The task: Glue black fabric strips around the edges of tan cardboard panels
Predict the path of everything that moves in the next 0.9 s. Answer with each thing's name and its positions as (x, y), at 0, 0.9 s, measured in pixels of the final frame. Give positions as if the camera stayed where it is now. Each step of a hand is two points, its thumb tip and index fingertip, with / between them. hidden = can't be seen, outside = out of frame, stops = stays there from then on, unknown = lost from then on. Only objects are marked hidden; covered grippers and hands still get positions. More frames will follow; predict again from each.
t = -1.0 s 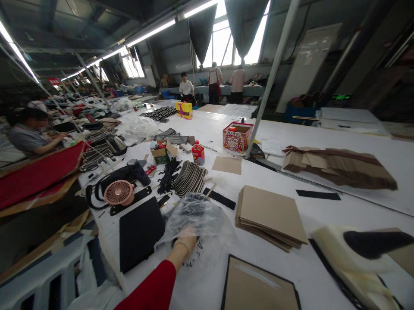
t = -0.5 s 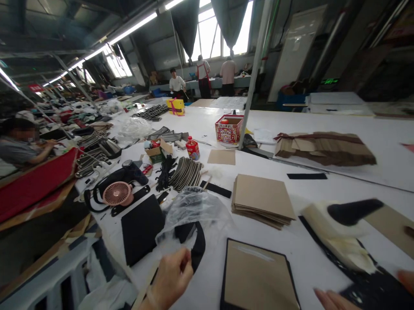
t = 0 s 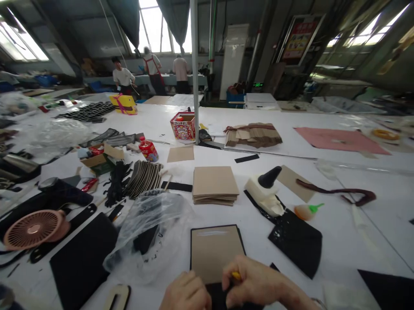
yellow-handled glue brush: (236, 276) (241, 224)
black fabric strip: (217, 295) (216, 234)
left hand: (212, 308)/outside (195, 234)/(193, 239)
right hand: outside/(223, 300) (236, 229)/(238, 232)

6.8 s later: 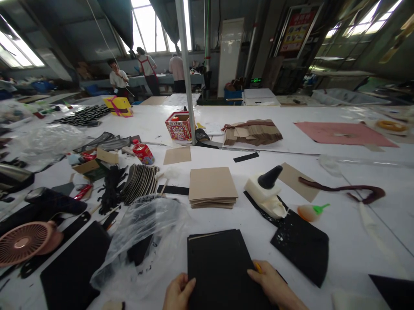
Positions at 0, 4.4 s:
yellow-handled glue brush: (258, 268) (230, 166)
right hand: (248, 271)/(247, 277) (228, 162)/(231, 167)

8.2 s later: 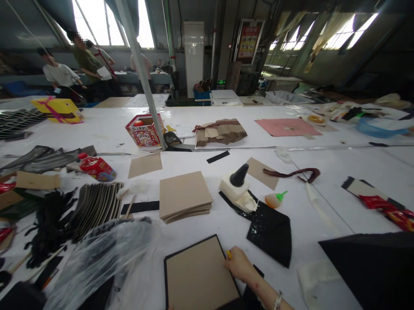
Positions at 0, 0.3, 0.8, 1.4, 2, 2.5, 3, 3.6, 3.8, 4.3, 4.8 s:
yellow-handled glue brush: (229, 255) (229, 254) (228, 253) (232, 240) (172, 268) (236, 243) (245, 277) outside outside (235, 256) hidden
black fabric strip: hidden hidden hidden hidden hidden outside outside outside outside (198, 266) (192, 254)
right hand: (229, 261)/(227, 262) (228, 262)/(227, 261) (226, 260)/(226, 266) (227, 245)/(232, 253) (174, 272)/(168, 279) (229, 245)/(235, 251) (266, 309)/(259, 295) outside outside (220, 253)/(220, 254) (212, 238)/(215, 242)

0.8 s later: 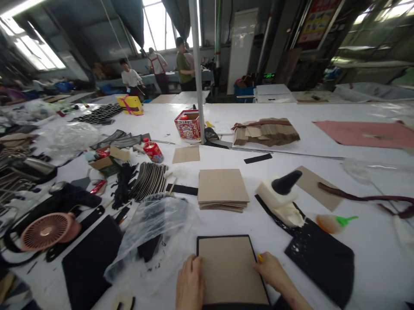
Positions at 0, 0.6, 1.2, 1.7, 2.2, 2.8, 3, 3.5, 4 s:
yellow-handled glue brush: (260, 257) (269, 245) (209, 246) (277, 250) (284, 286) outside outside (270, 262) hidden
black fabric strip: hidden hidden hidden outside outside outside outside (230, 255) (223, 243)
left hand: (196, 279)/(202, 261) (233, 294)/(229, 261) (238, 296)/(228, 259) (230, 288)/(228, 263) (227, 287)/(227, 264) outside/(267, 302) outside (209, 251)/(205, 258) (203, 241)/(201, 250)
right hand: (257, 263)/(257, 269) (262, 249)/(268, 258) (211, 249)/(206, 253) (268, 248)/(274, 257) outside outside outside (254, 253)/(254, 254) (245, 236)/(248, 242)

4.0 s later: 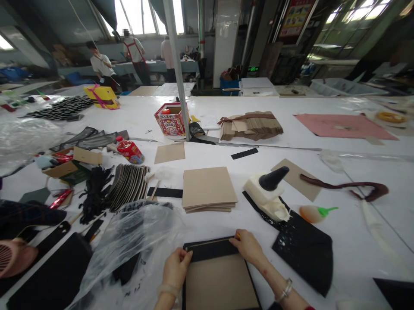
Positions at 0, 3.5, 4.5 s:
black fabric strip: (211, 250) (204, 261) hidden
black fabric panel: (52, 277) outside (221, 288)
left hand: (189, 250)/(187, 261) outside (187, 272)/(185, 272)
right hand: (233, 238)/(236, 244) outside (249, 278)/(253, 286)

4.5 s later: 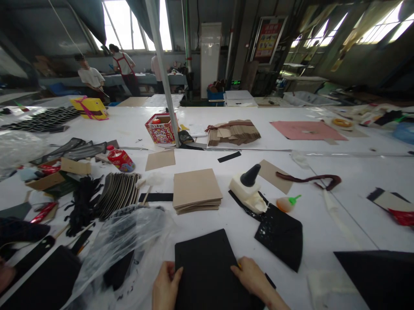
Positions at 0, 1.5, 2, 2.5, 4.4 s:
yellow-handled glue brush: hidden (280, 206) (268, 217) (274, 209) (199, 183)
black fabric panel: (208, 272) (205, 259) (205, 259) (205, 259) hidden
right hand: (235, 265)/(239, 272) (284, 201)/(283, 203) (266, 219)/(262, 217) (275, 208)/(275, 205) (202, 175)/(205, 176)

